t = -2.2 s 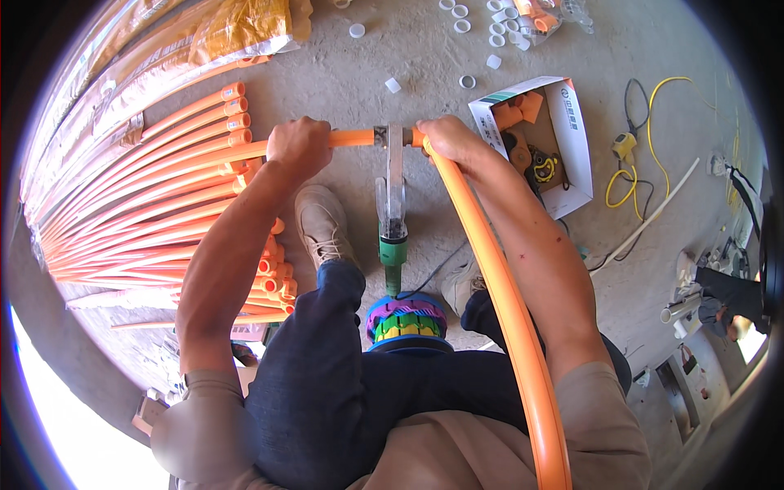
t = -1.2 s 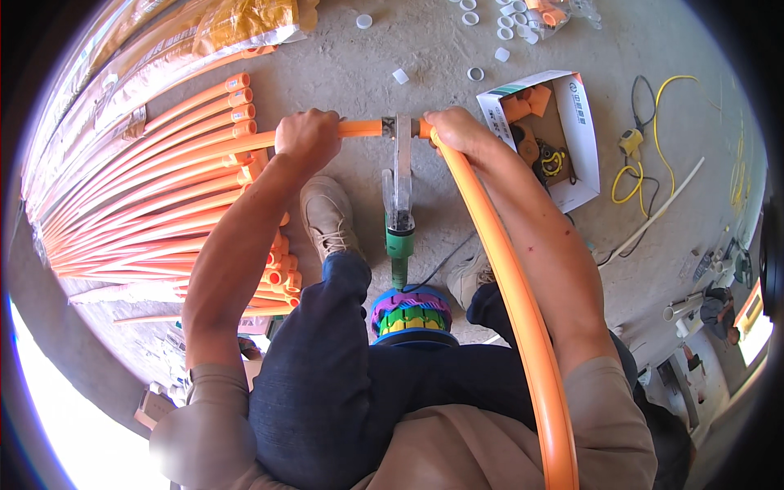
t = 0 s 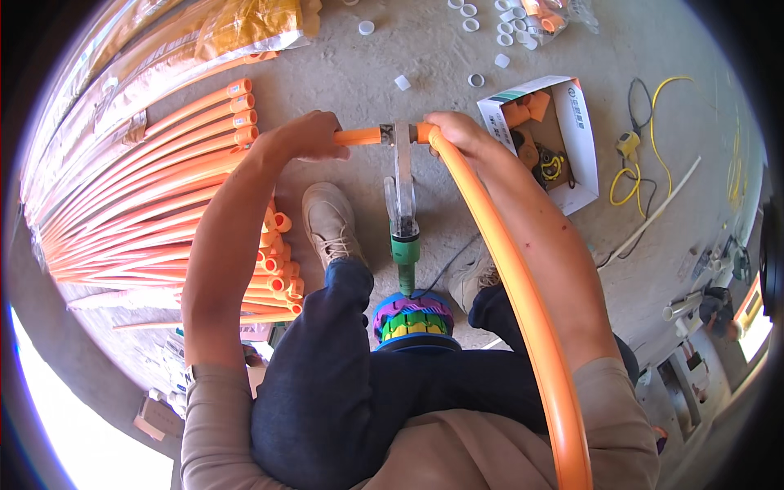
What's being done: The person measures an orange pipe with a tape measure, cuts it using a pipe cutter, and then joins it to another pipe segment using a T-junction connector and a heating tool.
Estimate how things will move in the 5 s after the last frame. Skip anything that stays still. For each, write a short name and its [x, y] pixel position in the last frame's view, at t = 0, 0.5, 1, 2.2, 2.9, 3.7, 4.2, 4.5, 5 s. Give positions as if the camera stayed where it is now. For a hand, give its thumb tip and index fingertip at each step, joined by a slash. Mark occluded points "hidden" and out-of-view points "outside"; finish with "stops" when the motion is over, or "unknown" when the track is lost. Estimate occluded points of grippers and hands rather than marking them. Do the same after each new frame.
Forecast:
plain orange pipe: [243, 156] [251, 155] [256, 154] stops

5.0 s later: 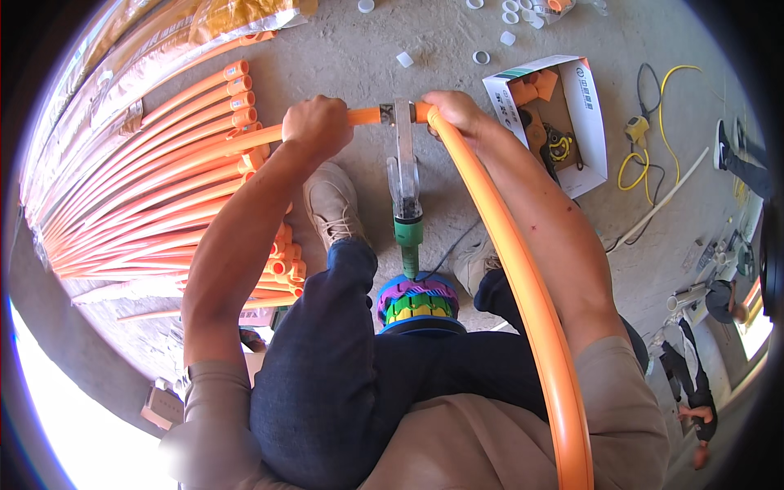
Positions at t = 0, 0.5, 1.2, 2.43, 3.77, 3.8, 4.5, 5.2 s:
left hand: [338, 118]/[334, 118] [342, 116]/[333, 119] [343, 116]/[333, 119] [343, 117]/[333, 119] [358, 125]/[341, 119] [358, 126]/[341, 119] [350, 120]/[341, 120] [350, 119]/[341, 119]
right hand: [421, 97]/[421, 112] [420, 96]/[421, 111] [420, 96]/[422, 111] [421, 98]/[423, 113] [433, 121]/[429, 104] stops

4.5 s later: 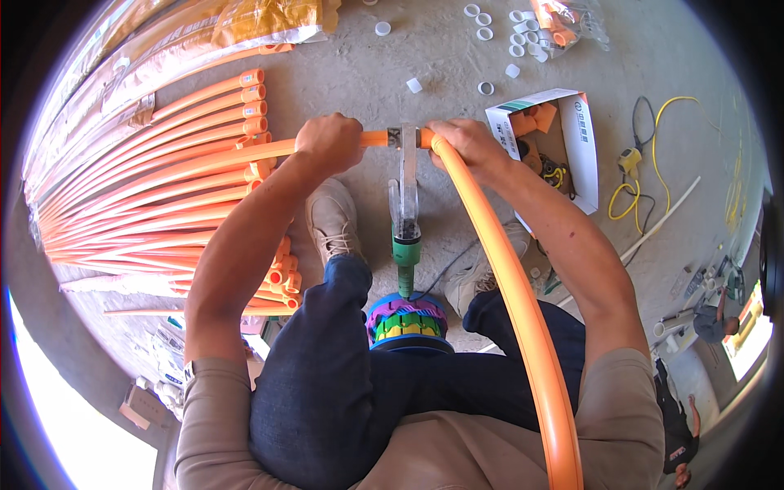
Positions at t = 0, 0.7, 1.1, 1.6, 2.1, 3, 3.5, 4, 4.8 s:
plain orange pipe: [263, 151] [266, 151] [265, 153] [249, 158] [265, 153] [259, 149] [260, 143] [259, 141] [278, 249]
left hand: [357, 139]/[349, 138] [357, 138]/[349, 137] [357, 138]/[349, 137] [361, 150]/[354, 140] [358, 142]/[353, 139] [354, 131]/[346, 131] [352, 129]/[348, 121] [351, 127]/[343, 123] [397, 286]/[403, 271]
right hand: [438, 148]/[434, 135] [437, 149]/[436, 134] [431, 150]/[435, 129] [435, 147]/[438, 132] [435, 151]/[443, 136] [437, 140]/[440, 128] [432, 139]/[443, 124] [438, 137]/[437, 118] [437, 131]/[443, 118]

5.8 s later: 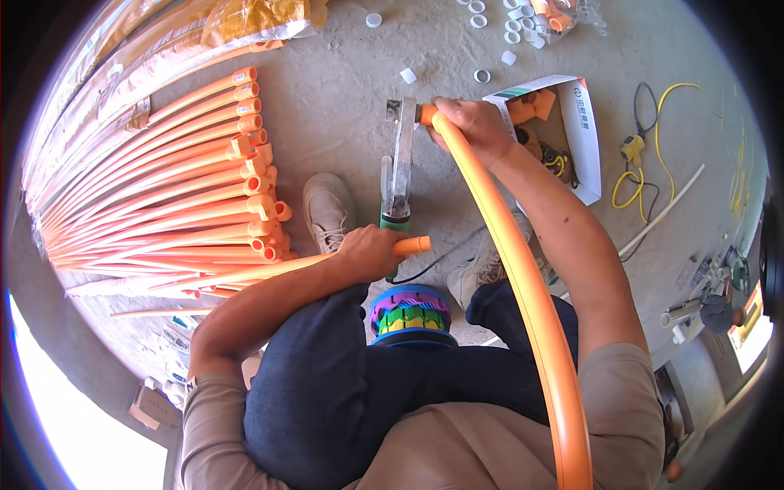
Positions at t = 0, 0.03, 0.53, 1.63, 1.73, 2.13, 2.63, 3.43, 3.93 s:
plain orange pipe: [292, 266] [292, 266] [291, 264] [283, 266] [276, 270] [210, 321] [230, 403] [229, 412] [232, 412]
orange pipe with T-junction connector: [541, 316] [542, 316] [551, 316] [569, 319] [563, 328] [550, 401] [539, 461] [547, 484] [543, 475]
green-handled pipe heating tool: [397, 191] [397, 191] [400, 190] [398, 190] [397, 191] [396, 170] stops
left hand: [404, 255]/[406, 241] [404, 255]/[406, 241] [405, 252]/[406, 239] [409, 252]/[404, 240] [403, 256]/[396, 247] [389, 287]/[364, 275] [421, 371]/[401, 366] [434, 370]/[419, 354] [438, 372]/[425, 355]
right hand: [439, 125]/[446, 115] [440, 125]/[447, 116] [449, 125]/[455, 116] [479, 130]/[489, 114] [481, 139]/[491, 121] [523, 236]/[531, 204] [547, 361]/[577, 342] [556, 425]/[587, 419] [547, 395]/[583, 400]

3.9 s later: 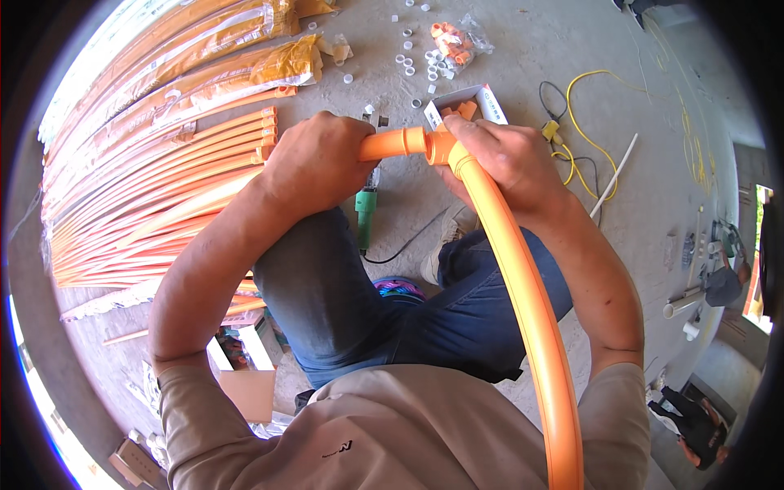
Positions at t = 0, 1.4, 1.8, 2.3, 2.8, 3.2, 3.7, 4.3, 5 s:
plain orange pipe: [235, 187] [249, 179] [253, 176] [255, 183] [264, 178] [271, 175] stops
orange pipe with T-junction connector: [539, 318] [535, 328] [529, 331] [537, 328] [542, 327] [547, 327] [550, 325] [549, 326] [542, 328]
left hand: [369, 152]/[362, 148] [378, 157]/[367, 156] [379, 164]/[368, 160] [380, 162]/[371, 158] [390, 158]/[382, 155] stops

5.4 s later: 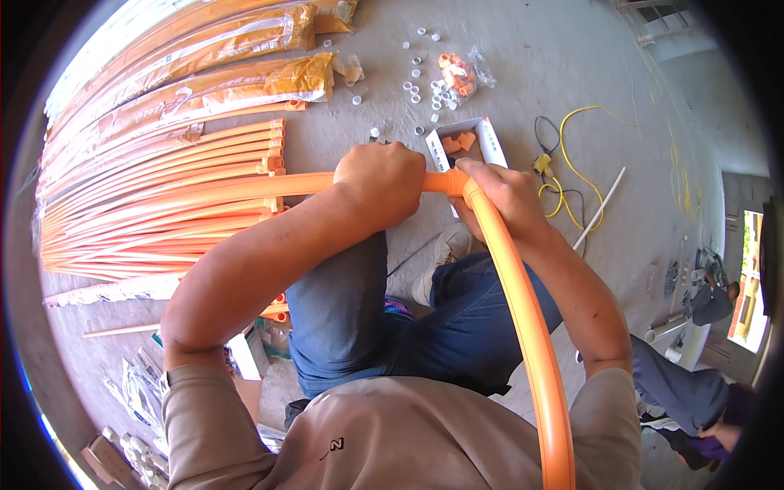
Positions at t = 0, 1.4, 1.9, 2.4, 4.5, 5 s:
plain orange pipe: [292, 185] [260, 216] [319, 211] [271, 229] [300, 278] [333, 248]
orange pipe with T-junction connector: [534, 339] [523, 143] [311, 46] [181, 38] outside outside
left hand: [408, 185]/[400, 182] [449, 155]/[451, 148] outside outside unknown
right hand: [463, 198]/[463, 165] [450, 140]/[460, 125] unknown

